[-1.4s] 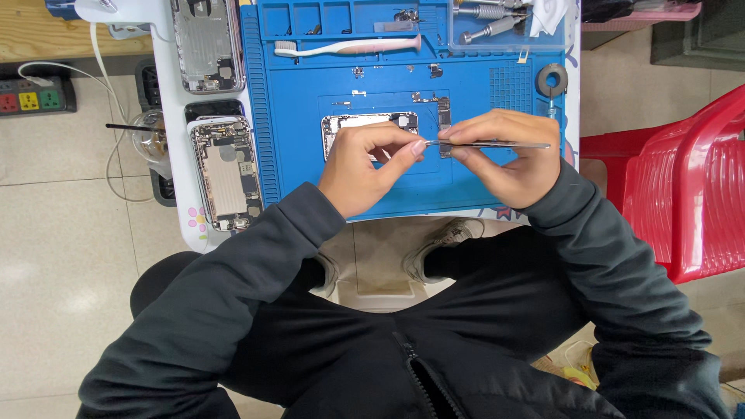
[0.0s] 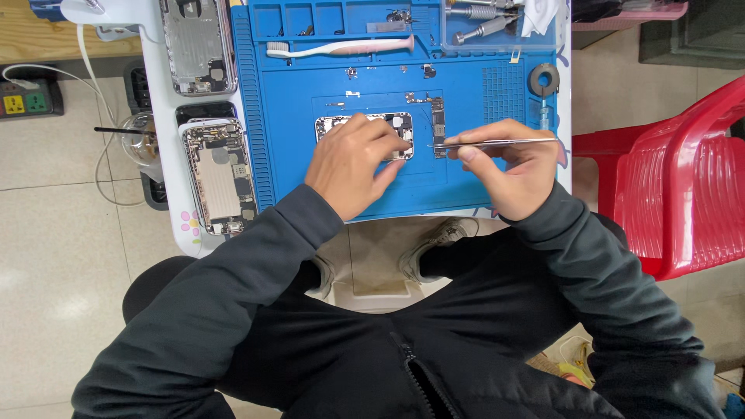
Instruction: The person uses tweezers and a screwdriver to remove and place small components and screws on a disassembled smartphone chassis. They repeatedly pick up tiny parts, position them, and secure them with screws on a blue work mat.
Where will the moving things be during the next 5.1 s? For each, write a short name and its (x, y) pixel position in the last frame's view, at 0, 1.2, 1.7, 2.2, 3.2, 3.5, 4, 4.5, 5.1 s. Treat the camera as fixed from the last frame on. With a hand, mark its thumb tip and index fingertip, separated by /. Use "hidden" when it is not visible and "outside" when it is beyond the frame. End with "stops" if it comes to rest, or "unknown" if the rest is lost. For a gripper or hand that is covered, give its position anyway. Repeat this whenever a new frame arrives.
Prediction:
metal tweezers: (496, 142) (463, 182) (462, 180) (462, 181) (518, 114) (499, 98) (490, 104) stops
left hand: (400, 158)/(405, 150) (388, 185)/(393, 160) (388, 184)/(393, 160) (388, 184)/(392, 160) (389, 183)/(393, 155) (394, 185)/(396, 145) (406, 178)/(398, 131) (404, 175)/(395, 123) (379, 127)/(386, 124)
right hand: (457, 147)/(460, 143) (445, 180)/(445, 174) (446, 178)/(446, 172) (444, 177)/(444, 173) (502, 104)/(492, 101) (488, 100)/(482, 90) (484, 127)/(482, 100) (517, 96)/(523, 84) (505, 105)/(519, 104)

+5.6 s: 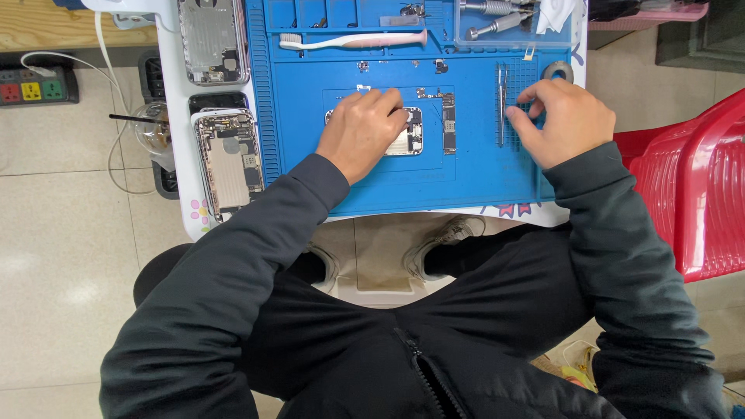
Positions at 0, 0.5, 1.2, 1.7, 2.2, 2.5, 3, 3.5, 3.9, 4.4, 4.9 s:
small black phone speaker module: hidden hidden (413, 115) (407, 103) (446, 145) (448, 151) (451, 153) (455, 159) (464, 166) (454, 175) (450, 173)
left hand: (384, 110)/(387, 126) (376, 114)/(388, 125) (394, 107)/(399, 117) (405, 102)/(403, 102) (436, 140)/(437, 142) (439, 152)/(441, 150) (440, 154)/(447, 151) (447, 158)/(454, 146) (430, 161)/(435, 145) (415, 179)/(413, 176) (415, 183)/(414, 175)
right hand: (508, 107)/(522, 103) (507, 110)/(520, 103) (505, 110)/(517, 104) (505, 106)/(512, 101) (460, 151)/(457, 141) (464, 147)/(461, 147) (464, 154)/(461, 153) (470, 159)/(465, 166) (471, 171)/(473, 174) (458, 192)/(462, 187) (455, 190)/(454, 180)

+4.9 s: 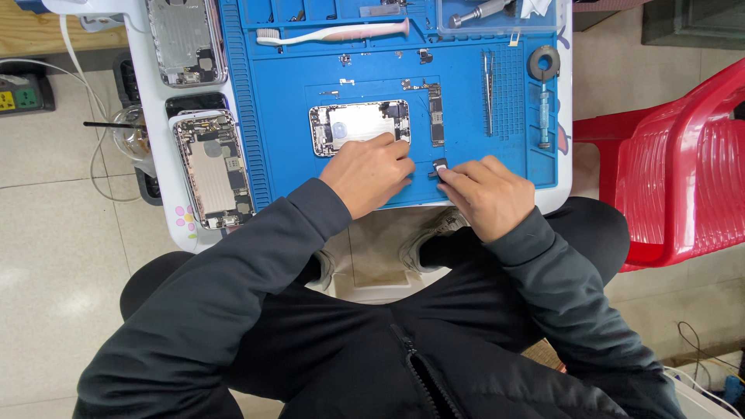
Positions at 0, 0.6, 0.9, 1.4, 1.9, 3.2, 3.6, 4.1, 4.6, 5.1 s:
left hand: (405, 178)/(403, 171) (406, 180)/(404, 172) (409, 181)/(407, 175) (409, 186)/(410, 173) (407, 187)/(410, 173) (407, 187)/(407, 174) (407, 187)/(407, 173) (409, 187)/(405, 174) (409, 188)/(404, 175) (405, 195)/(407, 175)
right hand: (445, 184)/(443, 173) (445, 182)/(441, 170) (447, 178)/(442, 170) (445, 176)/(441, 167) (445, 173)/(440, 164) (444, 172)/(439, 163) (444, 173)/(438, 159) (491, 77)/(497, 62) (489, 91)/(479, 94) (496, 101)/(486, 87)

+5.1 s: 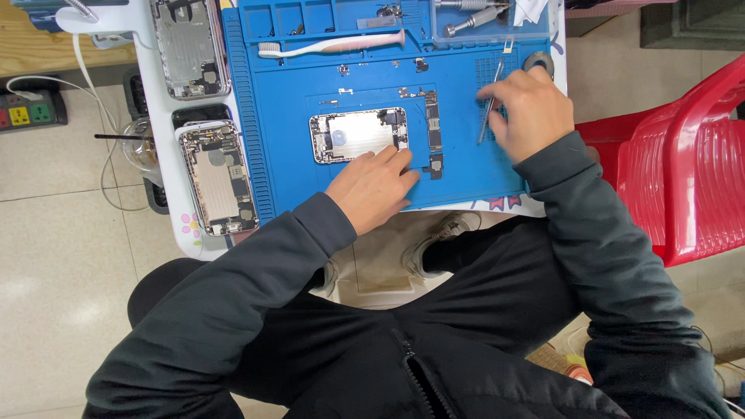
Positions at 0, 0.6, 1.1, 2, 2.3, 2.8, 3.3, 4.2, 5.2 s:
metal tweezers: (489, 105) (528, 83) (486, 172) (456, 178) (455, 179) (456, 179) (457, 178) (494, 117) (430, 131)
left hand: (405, 200)/(406, 181) (405, 203)/(408, 180) (404, 199)/(409, 179) (405, 199)/(409, 180) (406, 200)/(410, 179) (405, 200)/(410, 179) (406, 200)/(408, 180) (391, 161)/(394, 125) (394, 161)/(392, 127)
right hand: (492, 107)/(482, 94) (507, 85)/(512, 79) (467, 169)/(469, 163) (442, 176)/(444, 172) (441, 175)/(443, 171) (441, 175)/(443, 171) (443, 172)/(445, 170) (473, 111)/(469, 110) (413, 124)/(411, 123)

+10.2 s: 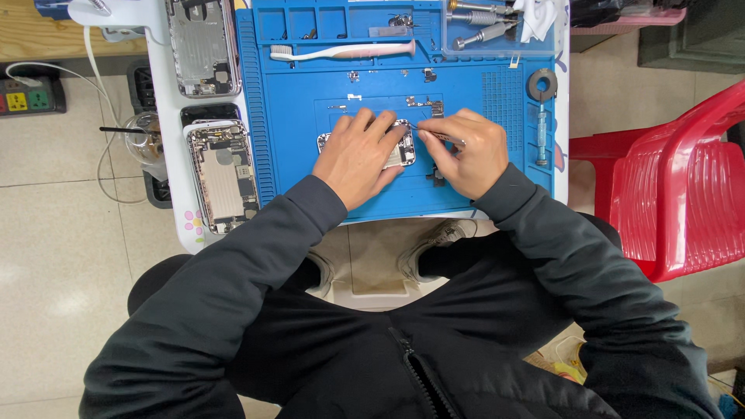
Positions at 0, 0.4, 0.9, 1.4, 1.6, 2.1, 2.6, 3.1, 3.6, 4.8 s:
metal tweezers: (440, 135) (438, 139) (467, 111) (446, 103) (441, 113) (434, 122) stops
right hand: (426, 129)/(420, 126) (425, 132)/(418, 130) (447, 110)/(440, 100) (450, 114)/(454, 87) (450, 117)/(438, 107) (438, 121)/(435, 119) stops

